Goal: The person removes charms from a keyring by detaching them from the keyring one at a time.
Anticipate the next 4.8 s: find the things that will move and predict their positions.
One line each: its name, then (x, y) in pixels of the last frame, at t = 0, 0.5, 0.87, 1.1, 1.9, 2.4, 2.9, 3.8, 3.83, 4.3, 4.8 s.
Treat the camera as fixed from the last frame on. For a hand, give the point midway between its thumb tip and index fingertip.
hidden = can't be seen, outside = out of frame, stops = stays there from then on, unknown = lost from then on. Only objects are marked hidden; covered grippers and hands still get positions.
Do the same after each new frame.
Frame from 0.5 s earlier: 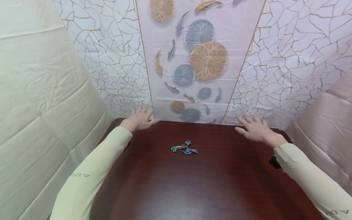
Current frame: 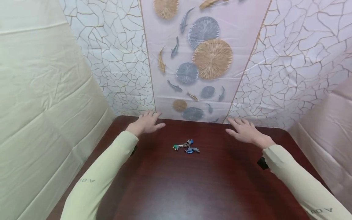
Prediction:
keyring with colorful charms: (186, 146) (186, 146) (186, 146) (186, 146) (186, 146) (189, 147) (189, 147) (190, 146) (190, 146) (193, 142) (194, 142)
left hand: (167, 118) (172, 122) (178, 126) (180, 128) (189, 139) (189, 146) (189, 147) (194, 139) (194, 139) (197, 135) (198, 134)
right hand: (229, 123) (221, 128) (215, 131) (211, 133) (199, 141) (195, 149) (193, 149) (195, 142) (195, 142) (197, 140) (199, 142)

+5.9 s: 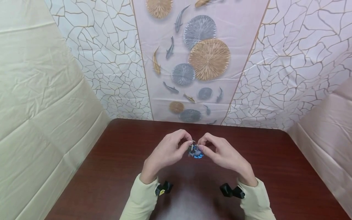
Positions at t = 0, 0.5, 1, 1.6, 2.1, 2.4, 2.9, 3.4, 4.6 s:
keyring with colorful charms: (195, 150) (192, 151) (194, 150) (193, 153) (193, 151) (193, 150) (198, 154) (199, 159) (200, 157)
dark blue charm: hidden hidden hidden (188, 159) (193, 158) (194, 159) (202, 155) stops
left hand: (195, 143) (195, 141) (195, 143) (196, 144) (196, 143) (196, 143) (200, 153) (202, 156) (200, 151)

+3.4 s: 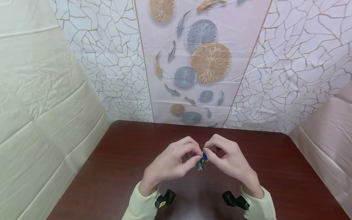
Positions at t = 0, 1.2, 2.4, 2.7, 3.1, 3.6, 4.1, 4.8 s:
dark blue charm: (205, 156) (204, 159) (205, 157) (203, 159) (202, 161) (204, 163) (213, 157) (212, 158)
left hand: (203, 158) (201, 154) (203, 150) (205, 151) (203, 154) (201, 153) stops
right hand: (208, 151) (208, 153) (208, 152) (207, 153) (206, 156) stops

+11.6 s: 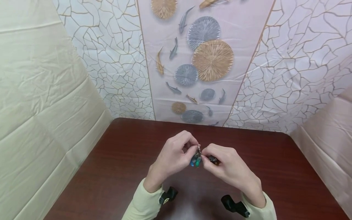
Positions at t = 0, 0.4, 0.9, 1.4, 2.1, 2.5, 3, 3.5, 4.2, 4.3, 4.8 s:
keyring with colorful charms: (197, 157) (193, 151) (192, 153) (193, 153) (190, 152) stops
dark blue charm: (214, 160) (211, 164) (210, 162) (212, 162) (221, 162) (225, 162) (231, 165) (235, 167) stops
left hand: (199, 146) (197, 141) (198, 140) (198, 141) (195, 139) (195, 139) (194, 139) (193, 138) (194, 140) stops
right hand: (206, 158) (205, 164) (205, 163) (211, 160) (219, 157) (224, 157) (231, 159) (234, 161) (234, 158) (234, 158) (227, 153)

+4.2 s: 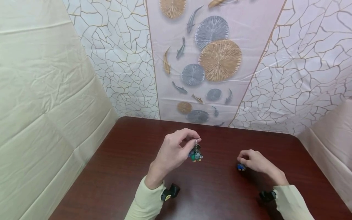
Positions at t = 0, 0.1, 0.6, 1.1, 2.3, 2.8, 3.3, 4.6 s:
keyring with colorful charms: (196, 152) (196, 152) (197, 153) (199, 154) (199, 156) (200, 157) (202, 158) (207, 160)
left hand: (202, 140) (202, 140) (204, 142) (206, 143) (206, 143) (207, 143) (209, 145) (212, 147)
right hand: (240, 159) (240, 159) (234, 154) (221, 149) (207, 154) (206, 153) (209, 157) (217, 149)

